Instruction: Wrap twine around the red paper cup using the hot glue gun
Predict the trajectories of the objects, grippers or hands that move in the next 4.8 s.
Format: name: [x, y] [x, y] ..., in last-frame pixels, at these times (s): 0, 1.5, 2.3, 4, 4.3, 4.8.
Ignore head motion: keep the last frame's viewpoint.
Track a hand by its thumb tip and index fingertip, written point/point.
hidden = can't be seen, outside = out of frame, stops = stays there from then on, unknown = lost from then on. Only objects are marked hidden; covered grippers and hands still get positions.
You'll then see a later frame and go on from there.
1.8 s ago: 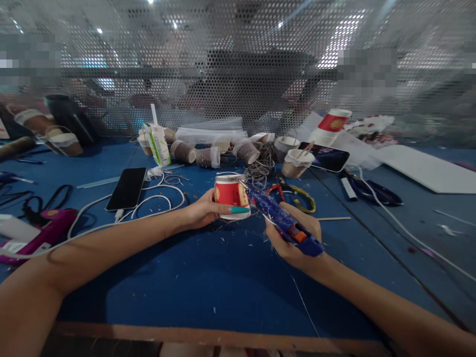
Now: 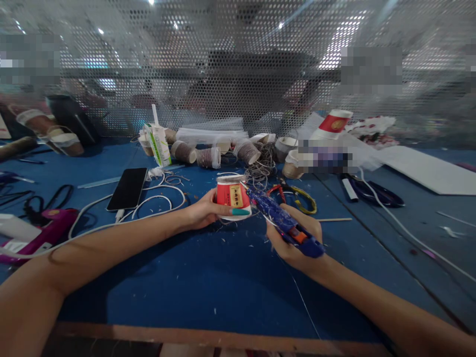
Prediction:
red paper cup: [233, 196] [220, 184] [226, 184] [233, 192] [233, 197] [234, 197]
blue hot glue gun: [283, 219] [280, 201] [271, 214] stops
left hand: [238, 216]/[240, 196] [232, 189]/[223, 180] [234, 190]/[227, 180] [246, 214]/[244, 193] [246, 220]/[246, 192] [249, 222]/[235, 188]
right hand: [268, 218]/[281, 234] [277, 210]/[285, 203] [221, 219]/[243, 205] [258, 222]/[254, 222] [271, 206]/[264, 209] [256, 221]/[253, 222]

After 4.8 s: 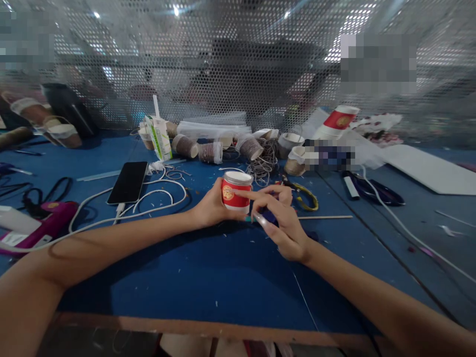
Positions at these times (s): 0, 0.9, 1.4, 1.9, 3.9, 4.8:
red paper cup: [237, 193] [234, 184] [234, 184] [236, 185] [230, 178] [230, 184]
blue hot glue gun: [274, 214] [274, 214] [274, 214] [274, 214] [274, 214] [307, 186]
left hand: [251, 218]/[237, 184] [241, 209]/[239, 182] [233, 201]/[244, 186] [237, 200]/[244, 188] [231, 191]/[235, 181] [233, 194]/[235, 178]
right hand: [258, 217]/[255, 218] [259, 213]/[257, 221] [275, 200]/[266, 218] [280, 196]/[270, 200] unknown

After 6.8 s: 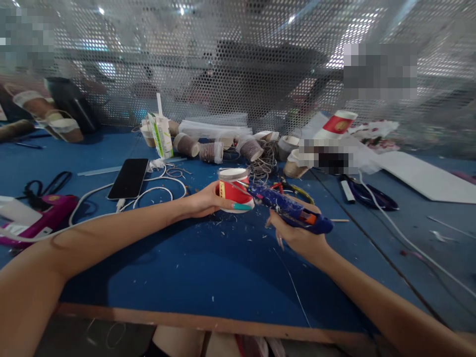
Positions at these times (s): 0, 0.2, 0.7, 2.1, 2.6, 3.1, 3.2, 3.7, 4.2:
blue hot glue gun: [290, 208] [292, 207] [294, 206] [282, 200] stops
left hand: [238, 207]/[244, 190] [238, 209]/[243, 190] [233, 209]/[244, 186] [229, 183]/[242, 187] [226, 196]/[246, 190] [238, 204]/[247, 189] [242, 209]/[248, 189] stops
right hand: [267, 207]/[280, 225] [269, 208]/[281, 225] [272, 206]/[285, 223] [274, 207]/[275, 200] [285, 205]/[280, 218] [287, 204]/[286, 215] [276, 217]/[276, 226] [313, 196]/[297, 219] [296, 208]/[282, 220]

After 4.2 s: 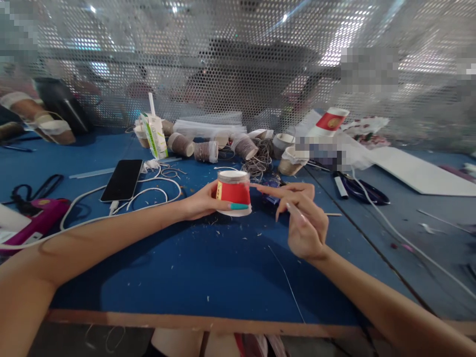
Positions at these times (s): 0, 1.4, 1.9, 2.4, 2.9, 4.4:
blue hot glue gun: [273, 194] [273, 194] [273, 194] [273, 194] [273, 194] [300, 194]
left hand: [236, 209]/[240, 185] [233, 208]/[244, 186] [246, 217]/[243, 187] [239, 207]/[239, 180] [236, 203]/[237, 180] [238, 200]/[237, 181]
right hand: [289, 205]/[276, 217] [309, 193]/[296, 207] [253, 229]/[254, 230] [272, 208]/[272, 226] [272, 185]/[284, 178] [266, 197]/[272, 202]

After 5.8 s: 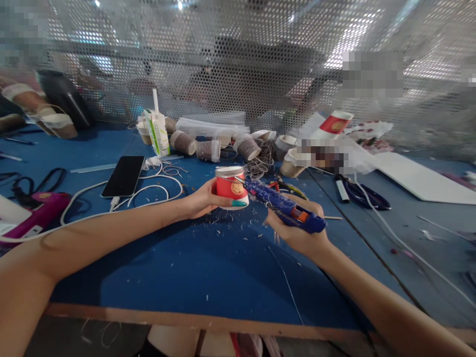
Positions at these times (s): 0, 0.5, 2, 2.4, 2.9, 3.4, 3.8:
blue hot glue gun: [285, 206] [287, 205] [297, 188] [282, 199] stops
right hand: [269, 208]/[279, 221] [270, 210]/[280, 222] [277, 194]/[290, 203] [265, 198]/[286, 184] [254, 228]/[248, 219] [298, 198]/[279, 209] [255, 221]/[251, 220]

